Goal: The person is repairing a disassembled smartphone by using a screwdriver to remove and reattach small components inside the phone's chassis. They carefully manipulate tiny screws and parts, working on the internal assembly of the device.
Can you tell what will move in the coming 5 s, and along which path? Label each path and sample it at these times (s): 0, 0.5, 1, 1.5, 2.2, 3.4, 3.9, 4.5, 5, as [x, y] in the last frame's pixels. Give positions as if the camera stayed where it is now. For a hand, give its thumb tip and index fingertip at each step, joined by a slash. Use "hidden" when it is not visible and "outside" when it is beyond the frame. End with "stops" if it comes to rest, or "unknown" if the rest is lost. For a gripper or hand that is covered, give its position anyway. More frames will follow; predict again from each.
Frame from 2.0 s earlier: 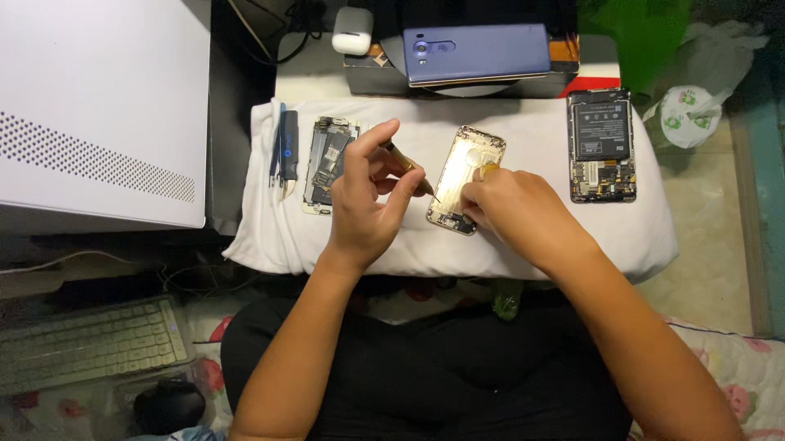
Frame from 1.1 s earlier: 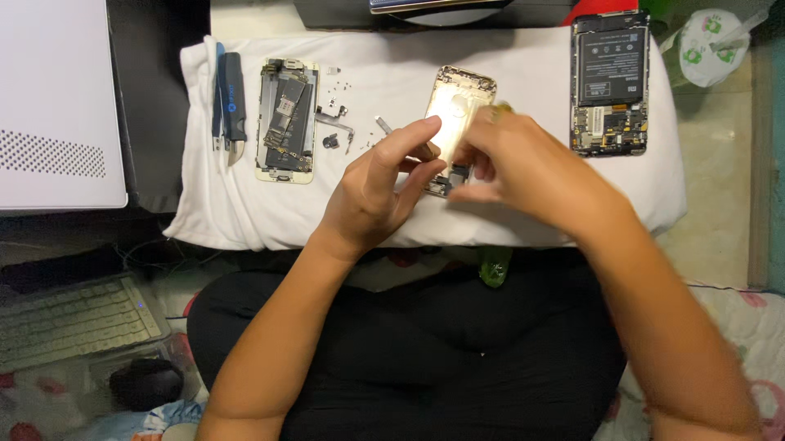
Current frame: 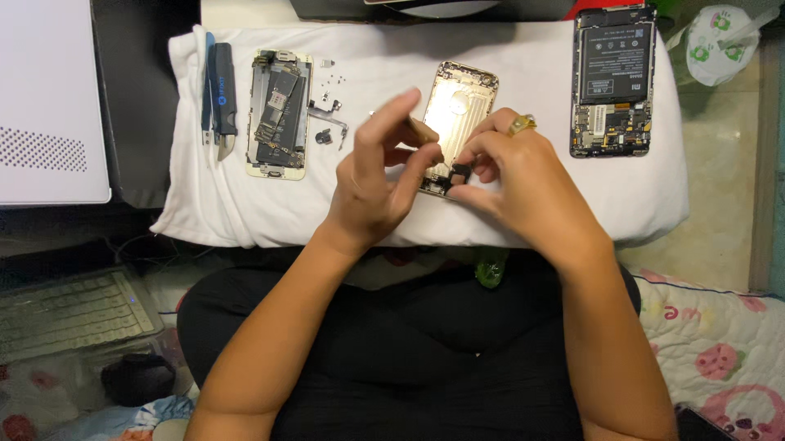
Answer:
gold precision screwdriver: [423, 134] [420, 127] [409, 141] [411, 147] [338, 121] [354, 132] [360, 127] [355, 125] [334, 173]
small black phone speaker module: [460, 173] [455, 175] [439, 172] [436, 185] [415, 185] [401, 219] [395, 215] [394, 204] [407, 190]
left hand: [433, 147]/[408, 99] [447, 184]/[444, 159] [421, 165]/[427, 159] [423, 189]/[421, 183] [361, 127]/[277, 31] [373, 138]/[318, 57] [374, 128]/[326, 48] [364, 111]/[324, 47] [362, 180]/[368, 159]
right hand: [449, 196]/[460, 173] [464, 173]/[469, 169] [441, 169]/[450, 171] [431, 187]/[450, 182] [414, 186]/[430, 178] [406, 209]/[414, 208] [399, 207]/[407, 206] [395, 201]/[407, 196] [413, 190]/[419, 180]

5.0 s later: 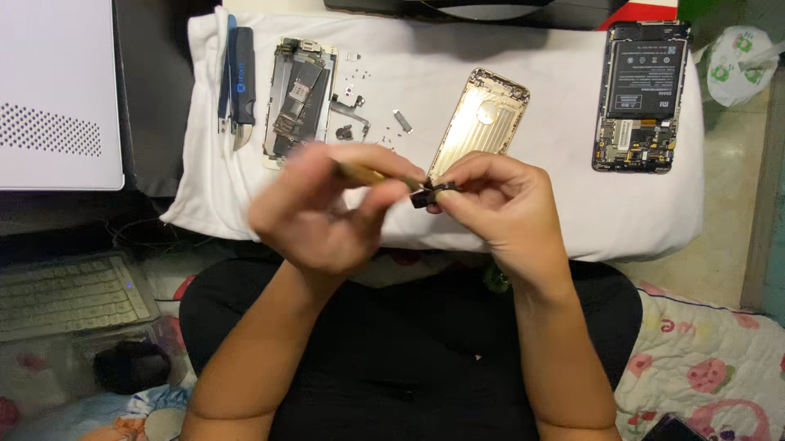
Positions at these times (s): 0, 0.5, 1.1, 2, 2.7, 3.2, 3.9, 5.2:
gold precision screwdriver: [373, 178] [406, 195] [414, 203] [433, 225] [421, 242] [418, 239] [437, 259] [423, 261]
small black phone speaker module: [429, 194] [448, 184] [449, 183] [439, 178] [438, 184] [444, 181] [452, 181] [459, 180]
left hand: [405, 188]/[406, 164] [434, 207]/[384, 191] [445, 207]/[404, 211] [433, 243]/[423, 253] [427, 238]/[416, 260] [448, 228]/[390, 284] [450, 245]/[417, 310] [454, 232]/[395, 310]
right hand: [437, 194]/[444, 185] [442, 193]/[452, 185] [442, 188]/[453, 185] [448, 183]/[462, 181] [442, 188]/[457, 187] [449, 192]/[464, 192] [459, 189]/[481, 199] [462, 192]/[486, 199]

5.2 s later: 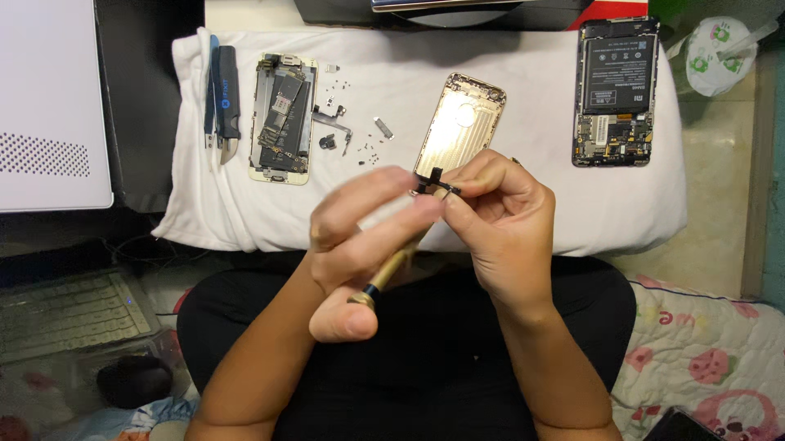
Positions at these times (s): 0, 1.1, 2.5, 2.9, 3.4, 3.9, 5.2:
gold precision screwdriver: [392, 263] hidden hidden [446, 180] [445, 177] [444, 173] [420, 169]
small black phone speaker module: [435, 184] [446, 168] hidden hidden hidden hidden [450, 184]
left hand: [428, 234]/[357, 310] [424, 185]/[432, 184] [431, 171]/[463, 153] [434, 167]/[461, 138] [427, 163]/[458, 131] [423, 175]/[442, 132] [428, 188]/[428, 88]
right hand: [440, 195]/[463, 201] [444, 179]/[461, 174] [444, 180]/[449, 178] [447, 177]/[453, 173] [445, 175]/[451, 169] [437, 181]/[443, 143] [431, 194]/[451, 152]

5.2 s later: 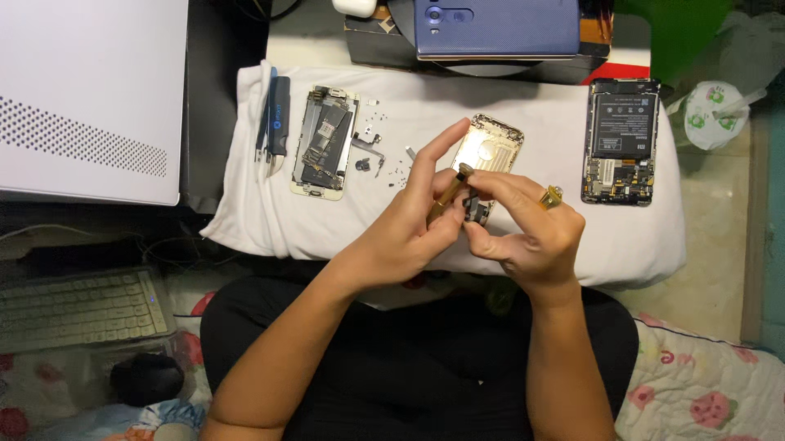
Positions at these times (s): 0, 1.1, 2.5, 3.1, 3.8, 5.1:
gold precision screwdriver: [449, 194] [435, 172] [370, 179] [399, 202] [430, 221] [438, 232]
small black phone speaker module: [475, 208] [478, 196] [488, 182] [462, 210] [468, 213] [460, 222]
left hand: [455, 210]/[461, 125] [462, 201]/[447, 119] [371, 178]/[408, 159] [425, 209]/[392, 173] [459, 228]/[434, 217] [450, 255]/[445, 241]
right hand: [458, 215]/[477, 181] [467, 203]/[483, 169] [507, 198]/[482, 171] [475, 192]/[449, 193] [455, 222]/[456, 219] [440, 229]/[444, 226]

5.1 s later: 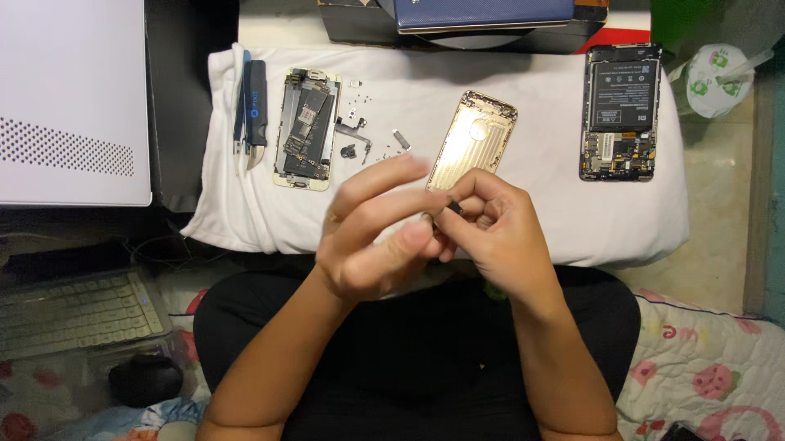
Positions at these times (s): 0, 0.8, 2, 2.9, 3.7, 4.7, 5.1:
gold precision screwdriver: [427, 220] [403, 196] [385, 181] [388, 183] [384, 189] stops
small black phone speaker module: [454, 207] [450, 204] [425, 231] [419, 240] [417, 261] [417, 256] [421, 263]
left hand: [442, 244]/[435, 231] [431, 224]/[416, 184] [372, 172]/[346, 111] [374, 171]/[362, 107] [361, 167]/[348, 112] [358, 164]/[340, 115] [355, 172]/[346, 122]
right hand: [433, 214]/[437, 211] [432, 213]/[433, 209] [444, 228]/[443, 230] [434, 236]/[437, 239] [434, 252]/[437, 250] [431, 255]/[435, 241] [428, 254]/[438, 253]

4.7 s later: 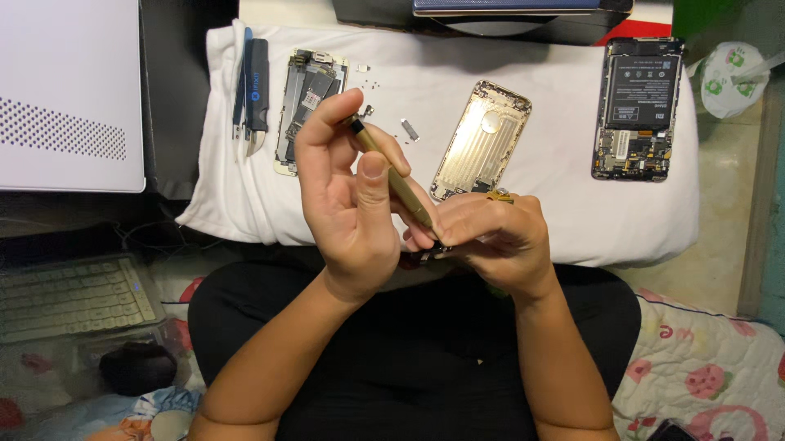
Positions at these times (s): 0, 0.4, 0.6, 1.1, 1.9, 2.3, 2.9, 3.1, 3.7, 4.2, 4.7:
gold precision screwdriver: [395, 181] [398, 187] [400, 190] [400, 187] [360, 141] [391, 179] [406, 149] [411, 142] [410, 158] [441, 129] [487, 186]
small black phone speaker module: [428, 254] [433, 261] [434, 263] [434, 256] [431, 216] [444, 202] [487, 187] [478, 187] [487, 165] [531, 132] [544, 134]
left hand: [374, 157]/[355, 102] [373, 166]/[363, 110] [375, 165]/[366, 108] [381, 162]/[362, 109] [334, 124]/[305, 72] [390, 182]/[336, 138] [402, 140]/[394, 93] [413, 140]/[411, 92] [428, 150]/[393, 106] [438, 151]/[416, 163] [478, 202]/[487, 176]
right hand: [442, 253]/[447, 239] [441, 253]/[451, 251] [443, 255]/[448, 251] [445, 252]/[452, 248] [428, 218]/[442, 205] [439, 202]/[447, 192] [498, 174]/[494, 172] [488, 175]/[485, 178] [506, 163]/[500, 157] [544, 147]/[550, 149] [556, 150]/[558, 148]

